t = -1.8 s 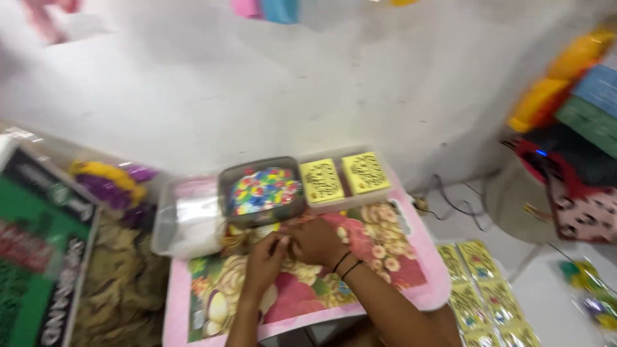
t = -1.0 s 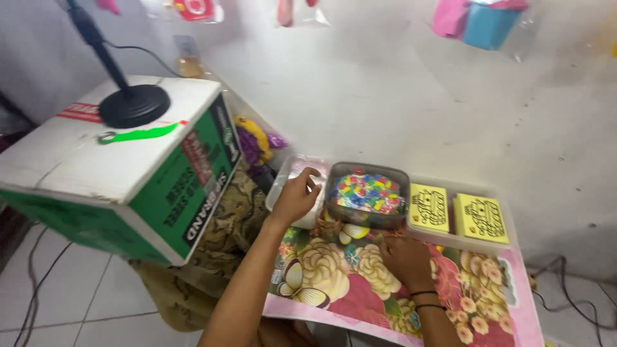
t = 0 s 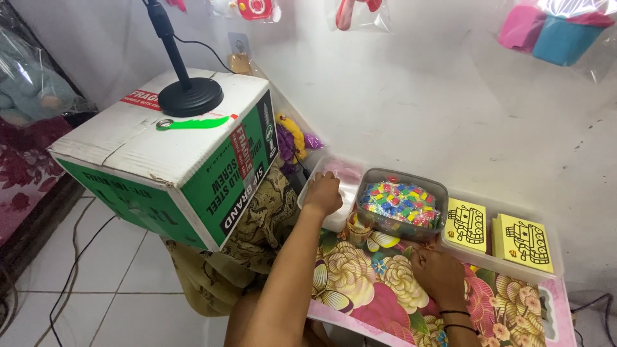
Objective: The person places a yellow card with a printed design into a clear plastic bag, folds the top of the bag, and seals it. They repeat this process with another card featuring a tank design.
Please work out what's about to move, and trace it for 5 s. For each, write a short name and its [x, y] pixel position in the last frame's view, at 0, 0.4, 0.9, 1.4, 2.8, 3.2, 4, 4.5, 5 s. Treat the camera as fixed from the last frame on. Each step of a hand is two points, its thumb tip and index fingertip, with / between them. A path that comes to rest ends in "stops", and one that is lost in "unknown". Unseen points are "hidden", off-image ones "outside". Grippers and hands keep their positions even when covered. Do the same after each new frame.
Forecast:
clear plastic bag: [335, 193] [324, 185] [409, 204] [435, 253] [425, 235] stops
left hand: [334, 195]/[334, 188] [311, 178]/[323, 161] [395, 190]/[422, 171] [413, 244]/[444, 229] [403, 223]/[395, 239] [405, 224]/[391, 243] [399, 226]/[403, 236] [398, 224]/[395, 238] [401, 223]/[403, 231]
right hand: [415, 255]/[425, 268] [403, 243]/[411, 251] [429, 236]/[423, 252] [460, 241]/[440, 255] [457, 233]/[449, 238] [459, 232]/[453, 238] [452, 235]/[447, 233] [450, 239]/[432, 230] [457, 241]/[449, 234]

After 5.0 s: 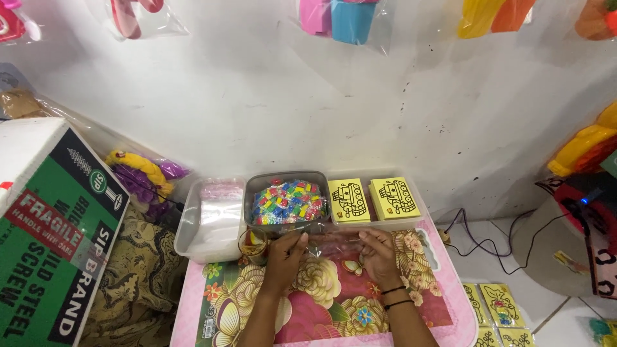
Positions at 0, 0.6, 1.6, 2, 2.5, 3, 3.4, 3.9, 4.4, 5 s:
clear plastic bag: [332, 243] [331, 244] [330, 246] [330, 249] [332, 249] [331, 250] [330, 251] [325, 252] [318, 253] [315, 250]
yellow card with tank drawing: [348, 200] [348, 200] [348, 200] [348, 200] [348, 198] [347, 196] [351, 196] [357, 211] [381, 209] [369, 214]
left hand: [307, 237]/[313, 244] [304, 238]/[299, 254] [311, 243]/[314, 247] [309, 245]/[313, 248] [311, 247]/[313, 251] [311, 250]/[314, 253] [310, 249]/[311, 253] [306, 248]/[308, 250] [305, 241]/[308, 246] [304, 238]/[309, 242]
right hand: [361, 235]/[353, 231] [363, 238]/[347, 232] [367, 234]/[367, 217] [360, 233]/[360, 218] [362, 238]/[358, 219] [355, 239]/[354, 212] [370, 230]/[371, 205] [376, 231]/[392, 219] [373, 231]/[379, 220] [376, 229]/[375, 221]

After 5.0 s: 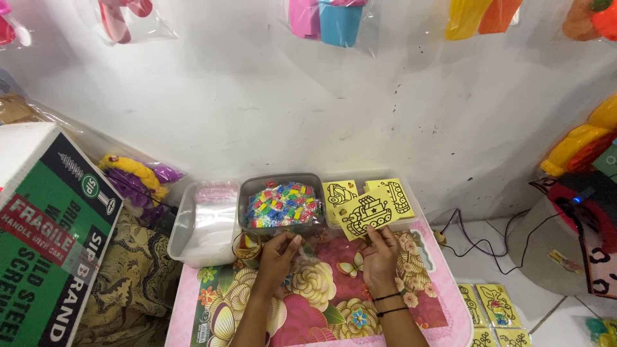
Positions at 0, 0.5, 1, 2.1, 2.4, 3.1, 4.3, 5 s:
clear plastic bag: [310, 251] [312, 251] [311, 251] [309, 247] [311, 238] [316, 247] [314, 246] [313, 242]
yellow card with tank drawing: [364, 214] [366, 217] [373, 218] [366, 221] [361, 218] [366, 219] [360, 223] [339, 227]
right hand: [371, 229]/[369, 221] [365, 234]/[390, 206] [370, 234]/[400, 212] [362, 232]/[399, 211] [351, 235]/[363, 218] [356, 232]/[370, 218] [359, 229]/[386, 211] [365, 228]/[360, 222]

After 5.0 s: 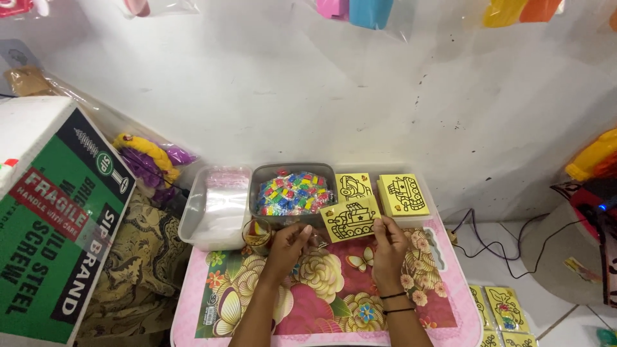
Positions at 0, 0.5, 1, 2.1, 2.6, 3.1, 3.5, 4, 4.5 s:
yellow card with tank drawing: [351, 220] [344, 224] [339, 226] [326, 232] [317, 237] stops
right hand: [377, 223]/[372, 216] [372, 225]/[370, 213] [374, 227]/[369, 215] [372, 225]/[356, 225] [369, 225]/[354, 231] [360, 228]/[350, 230] [369, 230]/[361, 238] [379, 230]/[372, 231] [383, 222]/[369, 215]

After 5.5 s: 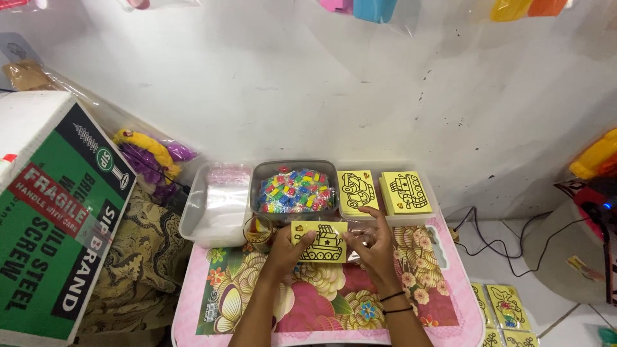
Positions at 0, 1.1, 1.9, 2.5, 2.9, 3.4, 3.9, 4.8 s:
left hand: [312, 232]/[317, 237] [314, 231]/[319, 225] [307, 228]/[315, 225] [311, 228]/[320, 233] [309, 227]/[318, 230] stops
right hand: [345, 233]/[360, 207] [344, 233]/[361, 207] [362, 224]/[372, 207] [364, 228]/[369, 210] [367, 229]/[376, 208] [369, 229]/[378, 207] [365, 229]/[371, 207] [368, 232]/[371, 208]

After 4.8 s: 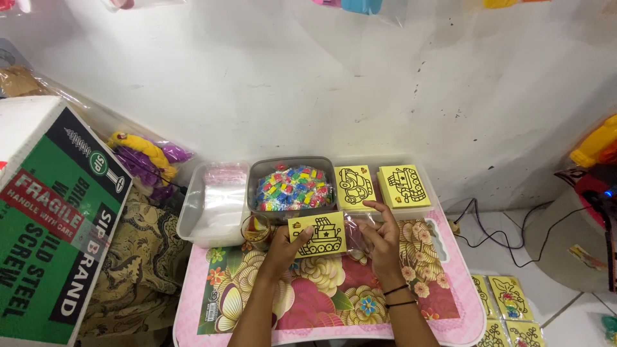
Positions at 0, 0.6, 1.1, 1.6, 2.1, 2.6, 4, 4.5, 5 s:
right hand: [364, 227]/[367, 203] [361, 229]/[367, 203] [372, 221]/[380, 203] stops

